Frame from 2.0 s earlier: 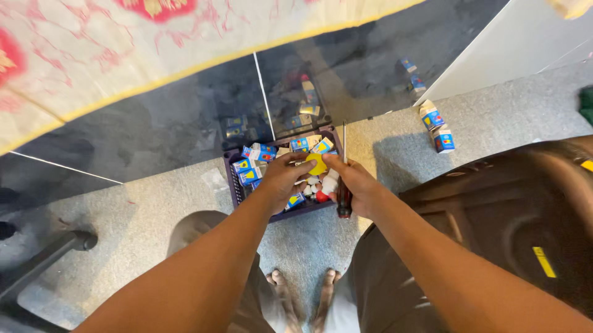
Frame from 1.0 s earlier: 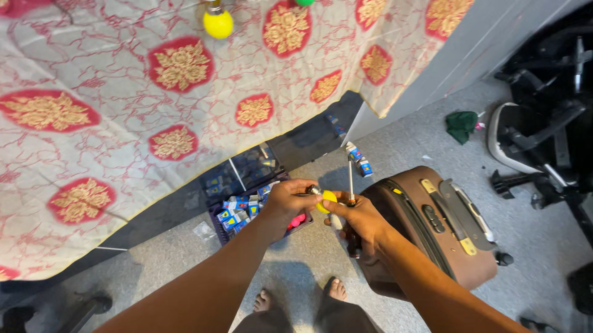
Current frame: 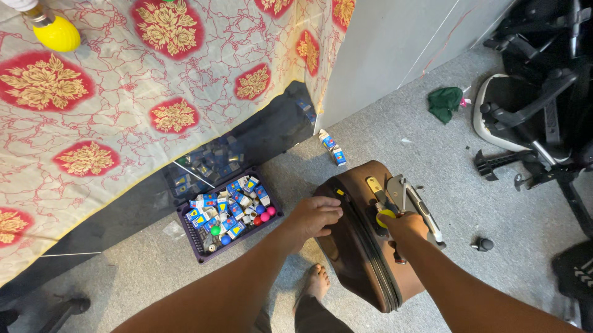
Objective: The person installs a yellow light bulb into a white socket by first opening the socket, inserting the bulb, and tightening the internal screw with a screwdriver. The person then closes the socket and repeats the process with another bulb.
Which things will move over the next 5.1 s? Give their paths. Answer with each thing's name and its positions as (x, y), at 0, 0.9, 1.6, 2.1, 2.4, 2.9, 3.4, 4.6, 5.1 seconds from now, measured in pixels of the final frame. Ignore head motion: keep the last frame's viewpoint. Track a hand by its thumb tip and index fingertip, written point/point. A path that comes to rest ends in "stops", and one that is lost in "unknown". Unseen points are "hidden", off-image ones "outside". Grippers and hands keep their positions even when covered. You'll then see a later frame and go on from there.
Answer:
screwdriver with black and red handle: (402, 222) (365, 198) (265, 190) (166, 200) (130, 203) (90, 210) (76, 174) (147, 83) (118, 74)
white socket cap: hidden (341, 195) (196, 184) (86, 202) (36, 207) outside (0, 175) (76, 75) (49, 65)
white socket body: (351, 218) (344, 202) (217, 177) (115, 195) (72, 206) (24, 218) (30, 168) (103, 75) (76, 65)
left hand: (340, 213)/(339, 203) (338, 202)/(336, 187) (194, 196)/(209, 168) (73, 224)/(112, 183) (3, 238)/(62, 190) outside/(4, 201) outside/(17, 154) (51, 83)/(65, 55) (23, 70)/(50, 49)
right hand: (377, 216)/(389, 224) (348, 183)/(349, 187) (228, 148)/(229, 176) (106, 207)/(128, 182) (74, 222)/(101, 186) (29, 196)/(78, 212) (24, 158)/(56, 150) (108, 45)/(134, 100) (85, 37)/(116, 107)

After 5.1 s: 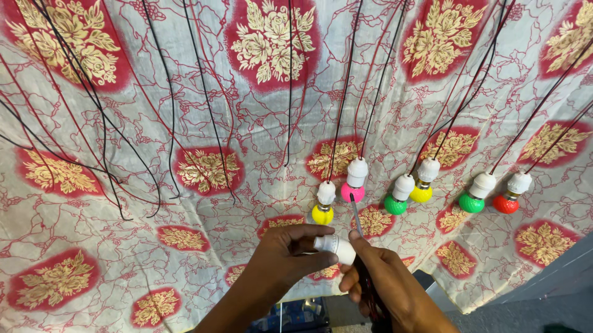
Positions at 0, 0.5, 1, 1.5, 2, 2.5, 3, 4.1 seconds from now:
screwdriver with black and red handle: (363, 261) (348, 252) (352, 247) (352, 247) (344, 246) (349, 250) (346, 263) (355, 245)
white socket cap: (325, 244) (308, 229) (298, 224) (302, 230) (299, 233) (306, 232) (293, 236) (321, 222)
white socket body: (345, 252) (327, 240) (316, 232) (320, 236) (314, 238) (320, 236) (326, 264) (332, 253)
red and black wire pair: (296, 85) (296, 85) (296, 85) (296, 85) (296, 85) (296, 85) (296, 85) (310, 66)
left hand: (330, 258)/(334, 237) (311, 243)/(319, 226) (299, 236)/(307, 218) (304, 234)/(312, 227) (300, 218)/(304, 239) (307, 237)/(317, 226) (293, 225)/(307, 216) (286, 156)/(296, 149)
right hand: (353, 232)/(344, 279) (345, 222)/(332, 263) (332, 230)/(326, 246) (318, 238)/(320, 232) (305, 247)/(315, 227) (313, 241)/(317, 231) (328, 243)/(327, 241) (328, 217)/(325, 221)

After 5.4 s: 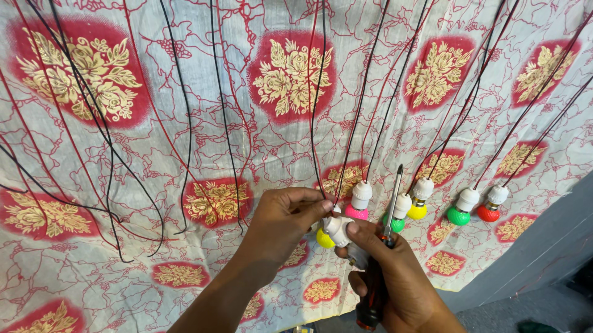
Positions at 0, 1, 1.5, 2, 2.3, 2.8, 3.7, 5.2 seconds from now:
screwdriver with black and red handle: (382, 247) (392, 249) stops
white socket cap: (337, 228) (354, 219) (358, 215) (350, 218) stops
white socket body: (358, 255) (368, 252) (371, 248) (367, 253) (364, 252) (365, 252) (366, 258) (370, 256)
red and black wire pair: (316, 102) (273, 103) (308, 104) (297, 102) (308, 103) (319, 101) (324, 105) (323, 105)
right hand: (353, 225)/(345, 231) (364, 217)/(357, 217) (365, 216)/(363, 221) (359, 221)/(361, 218) (358, 223)/(360, 222) (356, 220)/(354, 232) (353, 234)/(357, 243) (355, 230)/(359, 238)

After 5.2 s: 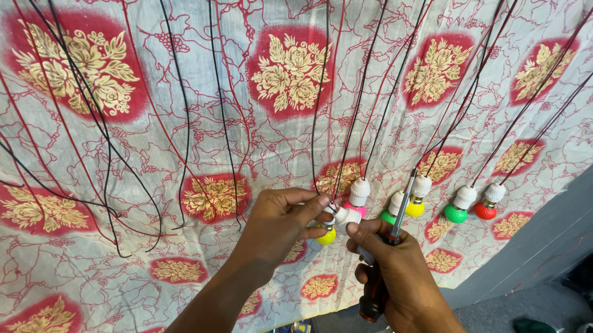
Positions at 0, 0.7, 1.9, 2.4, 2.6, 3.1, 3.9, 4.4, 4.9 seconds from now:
screwdriver with black and red handle: (390, 245) (387, 239) (394, 249) (387, 245) (382, 249) (357, 247) (347, 249) (339, 246) (358, 256)
white socket cap: (347, 218) (345, 213) (353, 222) (344, 211) (330, 197) (323, 200) (312, 197) (312, 195) (311, 184)
white socket body: (367, 254) (364, 248) (371, 259) (366, 257) (360, 260) (335, 260) (323, 257) (318, 256) (333, 261)
red and black wire pair: (323, 102) (315, 97) (336, 111) (317, 111) (318, 112) (329, 106) (324, 110) (327, 107) (317, 111)
left hand: (324, 199)/(332, 203) (330, 197)/(342, 202) (356, 236)/(360, 211) (346, 217)/(347, 193) (331, 201)/(330, 183) (326, 214)/(326, 184) (314, 211)/(313, 183) (306, 213)/(312, 224) (307, 206)/(315, 212)
right hand: (352, 228)/(356, 236) (350, 218)/(352, 226) (365, 223)/(360, 231) (359, 219)/(349, 228) (352, 223)/(344, 231) (324, 231)/(316, 242) (313, 223)/(311, 229) (306, 227)/(304, 237) (333, 229)/(329, 230)

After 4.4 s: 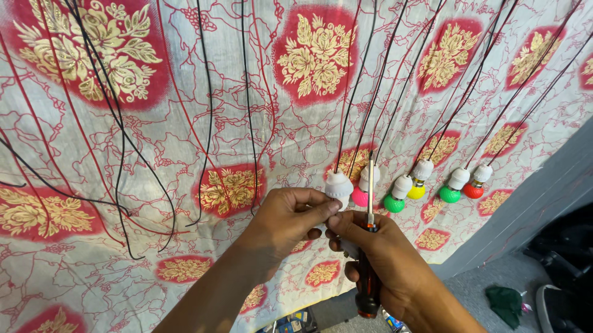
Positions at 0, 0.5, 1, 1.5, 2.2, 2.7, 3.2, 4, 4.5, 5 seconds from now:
screwdriver with black and red handle: (370, 235) (385, 243) (389, 244) (393, 239) (384, 229) (391, 225) (396, 231) (402, 217) (407, 218) (408, 218)
white socket cap: (338, 186) (333, 176) (342, 179) (337, 170) (319, 169) (320, 167) (331, 163) (330, 165) (336, 166) (340, 169)
white socket body: (349, 247) (361, 250) (364, 249) (366, 240) (358, 223) (362, 207) (370, 203) (367, 197) (370, 200) (372, 201)
red and black wire pair: (350, 97) (338, 101) (340, 105) (322, 96) (300, 78) (298, 83) (296, 82) (282, 86) (290, 89) (294, 92)
left hand: (335, 204)/(340, 216) (332, 198)/(338, 203) (344, 204)/(347, 206) (348, 198)/(350, 201) (347, 192)/(347, 190) (343, 186)/(343, 191) (353, 182)/(355, 183) (354, 178)/(354, 179) (360, 180)/(360, 184) (363, 182)/(364, 186)
right hand: (335, 218)/(332, 229) (359, 219)/(352, 220) (361, 219)/(352, 219) (372, 219)/(358, 217) (359, 196)/(352, 207) (377, 194)/(354, 188) (390, 193)/(362, 205) (380, 197)/(366, 184) (383, 200)/(368, 187) (386, 202)/(368, 185)

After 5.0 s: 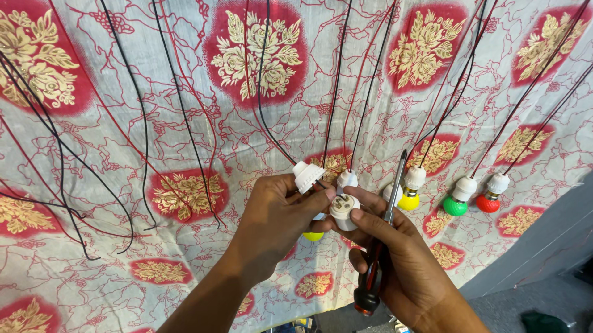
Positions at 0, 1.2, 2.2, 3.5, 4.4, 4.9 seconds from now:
screwdriver with black and red handle: (384, 233) (384, 233) (380, 228) (376, 219) stops
white socket cap: (308, 176) (318, 179) (317, 186) (310, 182) (317, 185) (317, 188)
red and black wire pair: (254, 93) (274, 98) (278, 101) (282, 105) stops
left hand: (330, 192)/(336, 195) (338, 200)/(339, 206) (338, 199)/(341, 202) (331, 201)/(336, 202) (340, 199)/(343, 204) (338, 201)/(339, 202)
right hand: (356, 215)/(345, 193) (363, 206)/(341, 198) (355, 204)/(346, 199) (346, 197)/(345, 202) (352, 194)/(351, 203) (348, 202)/(345, 199)

